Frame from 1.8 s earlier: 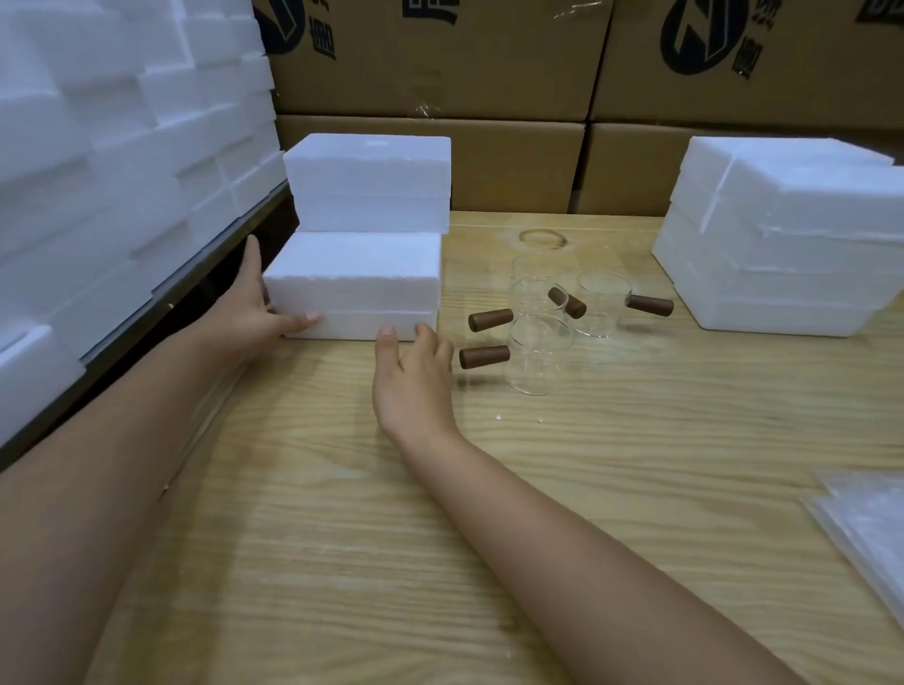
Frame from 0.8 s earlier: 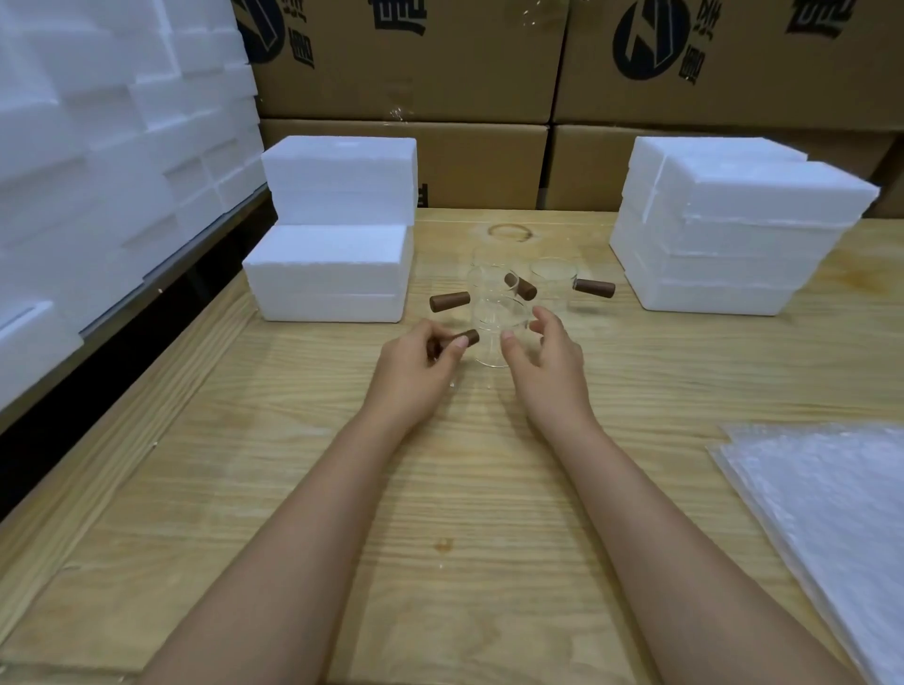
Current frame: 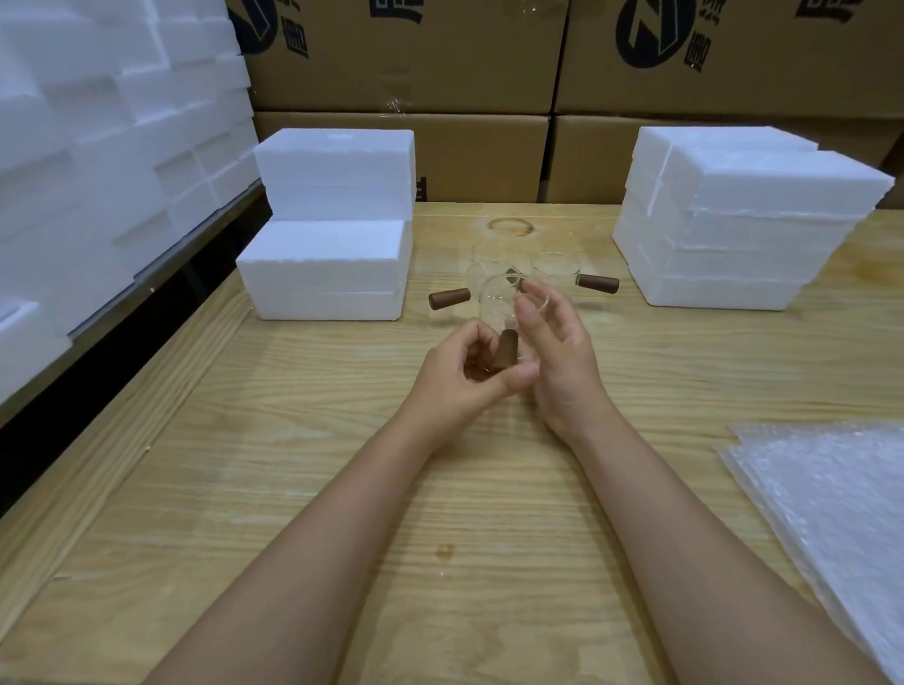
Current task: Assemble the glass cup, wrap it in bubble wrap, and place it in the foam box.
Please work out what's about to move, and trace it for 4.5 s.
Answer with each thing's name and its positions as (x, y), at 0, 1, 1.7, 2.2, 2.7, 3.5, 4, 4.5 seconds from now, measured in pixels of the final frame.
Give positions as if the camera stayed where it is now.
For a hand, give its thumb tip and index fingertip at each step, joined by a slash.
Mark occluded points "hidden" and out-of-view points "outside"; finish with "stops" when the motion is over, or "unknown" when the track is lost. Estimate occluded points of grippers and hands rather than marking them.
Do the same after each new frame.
glass cup with wooden handle: (507, 312) (495, 331) (497, 344) (490, 334) (474, 327) (488, 331) (494, 342) (480, 328)
left hand: (535, 373)/(500, 363) (525, 375)/(480, 300) (507, 378)/(498, 312) (492, 358)/(483, 302) (509, 358)/(471, 298) (494, 356)/(479, 295) (503, 373)/(491, 301) (512, 362)/(477, 297)
right hand: (517, 302)/(517, 281) (569, 294)/(554, 337) (503, 299)/(545, 323) (447, 352)/(516, 306) (483, 332)/(506, 305) (448, 353)/(516, 307) (503, 304)/(524, 323) (504, 320)/(516, 303)

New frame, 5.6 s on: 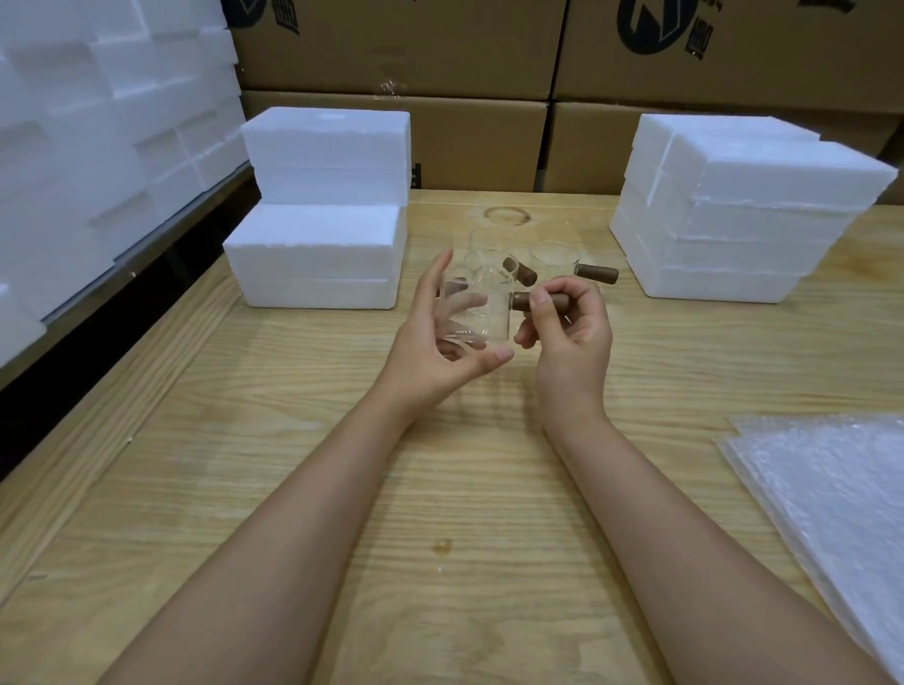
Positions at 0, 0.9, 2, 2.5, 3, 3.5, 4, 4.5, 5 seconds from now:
glass cup with wooden handle: (480, 306) (490, 325) (467, 308) (478, 312) (487, 323) (489, 333) (474, 309) (466, 310) (488, 320)
left hand: (513, 354)/(450, 248) (503, 356)/(475, 283) (499, 334)/(463, 279) (496, 341)/(468, 280) (498, 358)/(479, 283) (491, 358)/(485, 288) (502, 347)/(465, 280) (505, 334)/(465, 259) (491, 343)/(483, 269)
right hand: (533, 293)/(540, 293) (502, 292)/(527, 297) (484, 304)/(488, 295) (441, 340)/(499, 298) (501, 294)/(515, 311) (483, 296)/(515, 311) (441, 344)/(494, 298) (484, 303)/(491, 300) (459, 311)/(515, 300)

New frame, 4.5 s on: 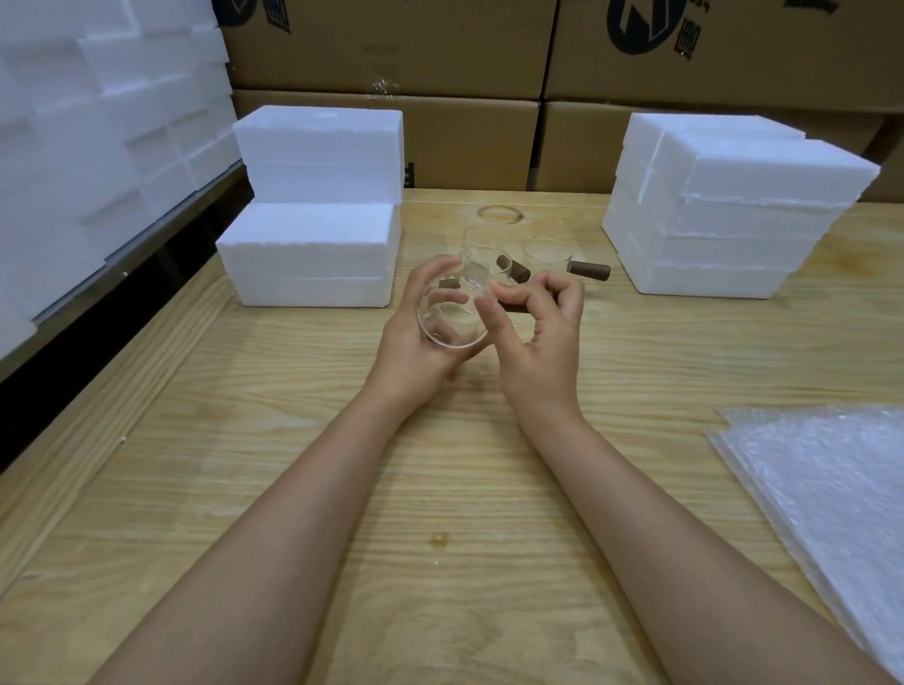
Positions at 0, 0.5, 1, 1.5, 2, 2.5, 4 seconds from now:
glass cup with wooden handle: (460, 306) (482, 316) (480, 302) (468, 298) (464, 285) (476, 279) (492, 280)
left hand: (499, 330)/(459, 256) (486, 339)/(477, 265) (511, 357)/(466, 241) (448, 293)/(460, 282) (434, 280)/(453, 268) (447, 294)/(469, 292) (475, 303)/(466, 271)
right hand: (478, 300)/(485, 297) (453, 307)/(509, 296) (565, 279)/(536, 294) (527, 280)/(541, 273) (447, 308)/(492, 288) (491, 293)/(494, 293) (487, 287)/(516, 271)

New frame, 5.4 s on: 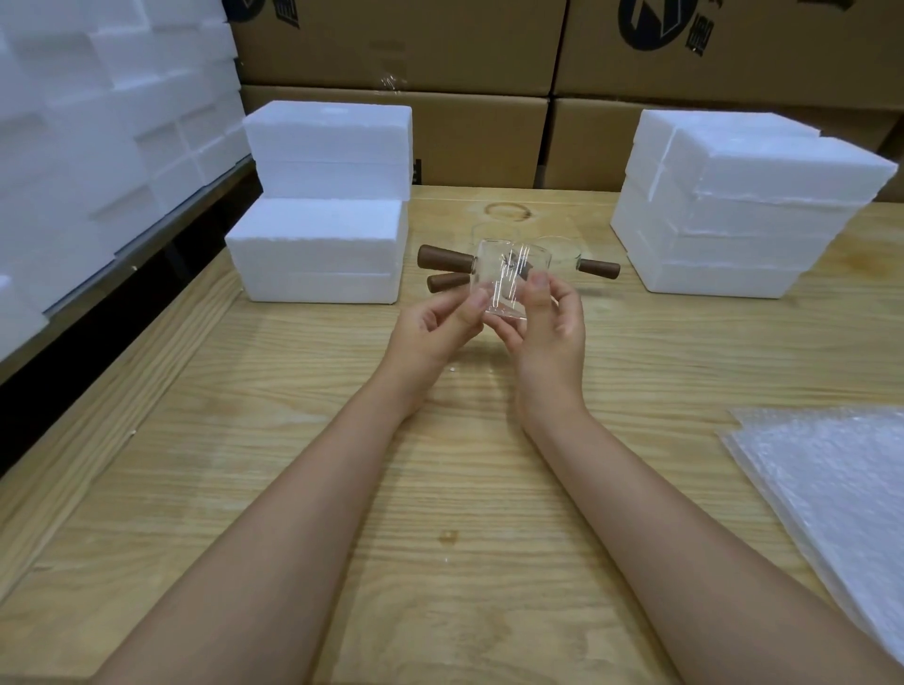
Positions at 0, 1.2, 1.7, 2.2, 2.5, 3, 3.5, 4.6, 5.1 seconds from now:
glass cup with wooden handle: (506, 277) (488, 273) (487, 278) (475, 281) (466, 287) (482, 305) (491, 308) (441, 311) (452, 302)
left hand: (489, 295)/(500, 290) (476, 281)/(492, 288) (484, 309)/(469, 274) (454, 276)/(478, 275) (456, 278)/(466, 274) (483, 300)/(489, 297) (505, 355)/(479, 279) (425, 274)/(472, 289) (426, 270)/(464, 274)
right hand: (530, 274)/(525, 279) (515, 276)/(488, 277) (511, 276)/(502, 268) (510, 278)/(467, 277) (510, 287)/(499, 292) (528, 281)/(534, 297) (557, 278)/(548, 306) (456, 316)/(460, 266) (461, 291)/(448, 287)

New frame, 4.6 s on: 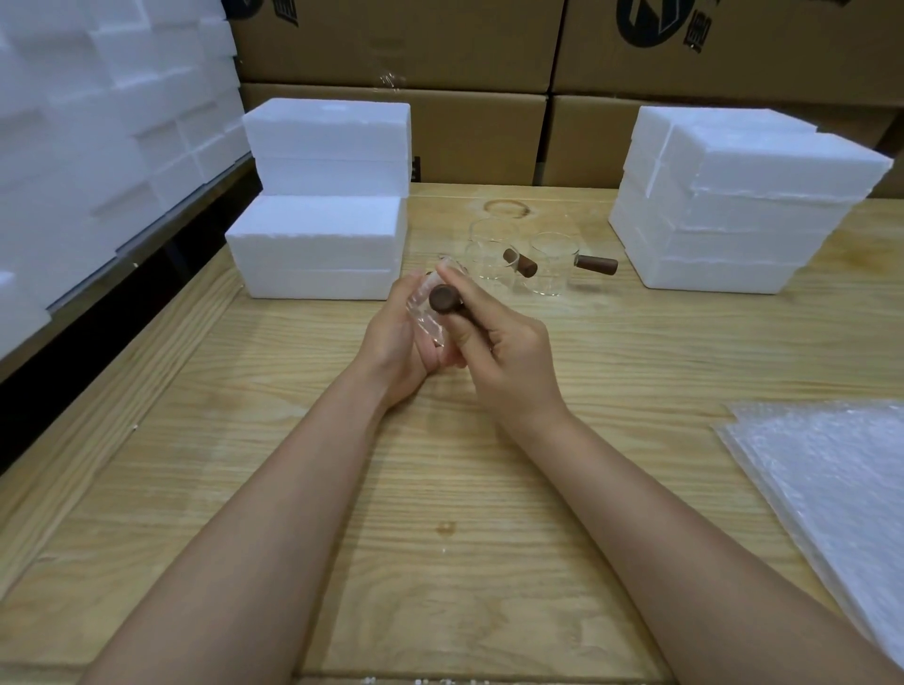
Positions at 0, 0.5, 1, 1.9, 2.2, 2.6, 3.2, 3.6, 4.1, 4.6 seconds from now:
glass cup with wooden handle: (439, 306) (450, 298) (445, 295) (476, 297) (465, 296) (463, 288) (479, 296) (474, 300) (482, 298) (483, 296)
left hand: (423, 270)/(470, 285) (424, 266)/(462, 270) (414, 272)/(462, 279) (497, 333)/(457, 257) (489, 330)/(448, 258) (491, 321)/(439, 249) (498, 334)/(460, 258) (493, 334)/(450, 265) (498, 332)/(473, 249) (511, 336)/(456, 261)
right hand: (454, 311)/(458, 261) (459, 286)/(445, 282) (453, 296)/(446, 262) (535, 275)/(515, 296) (522, 268)/(511, 294) (513, 273)/(516, 277) (531, 281)/(528, 287) (529, 286)/(532, 291) (534, 292)/(538, 296) (536, 277)/(538, 283)

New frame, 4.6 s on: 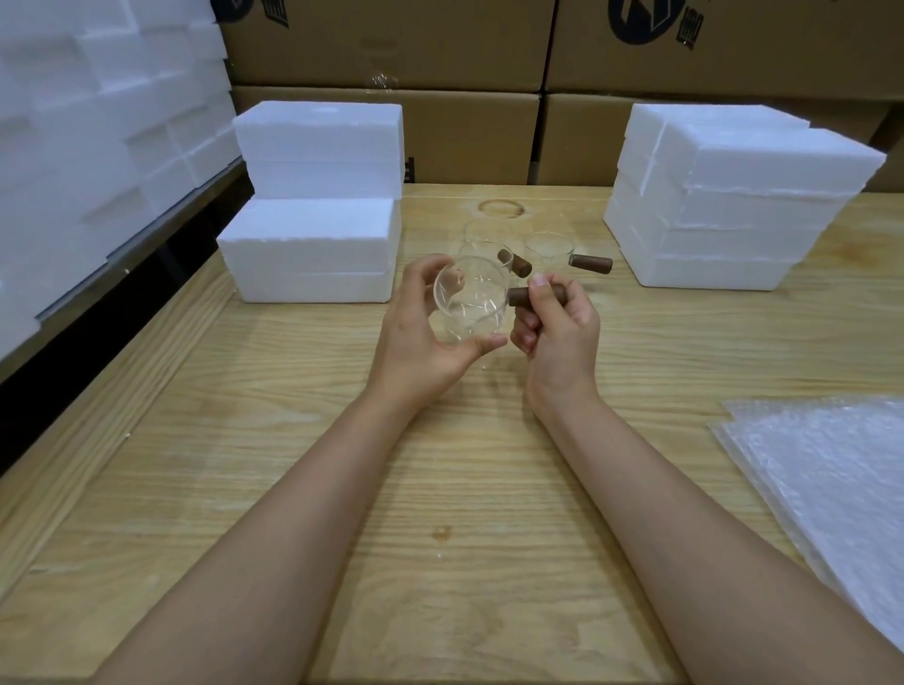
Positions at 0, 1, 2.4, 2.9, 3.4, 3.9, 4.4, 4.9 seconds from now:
glass cup with wooden handle: (476, 298) (469, 321) (468, 333) (466, 336) (466, 336) (466, 336) (468, 333) (525, 254)
bubble wrap sheet: hidden hidden (836, 488) (655, 265) (588, 333) (620, 367) (595, 389) (572, 350)
left hand: (505, 337)/(449, 262) (500, 347)/(449, 291) (496, 355)/(447, 295) (490, 313)/(454, 276) (539, 345)/(534, 327) (549, 387)/(571, 363) (547, 409)/(563, 385) (507, 348)/(530, 322)
right hand: (530, 277)/(532, 284) (522, 295)/(517, 309) (885, 548)/outside (738, 216)/(739, 198) (711, 307)/(698, 292) (713, 288)/(682, 260) (498, 335)/(496, 329) (570, 281)/(566, 262)

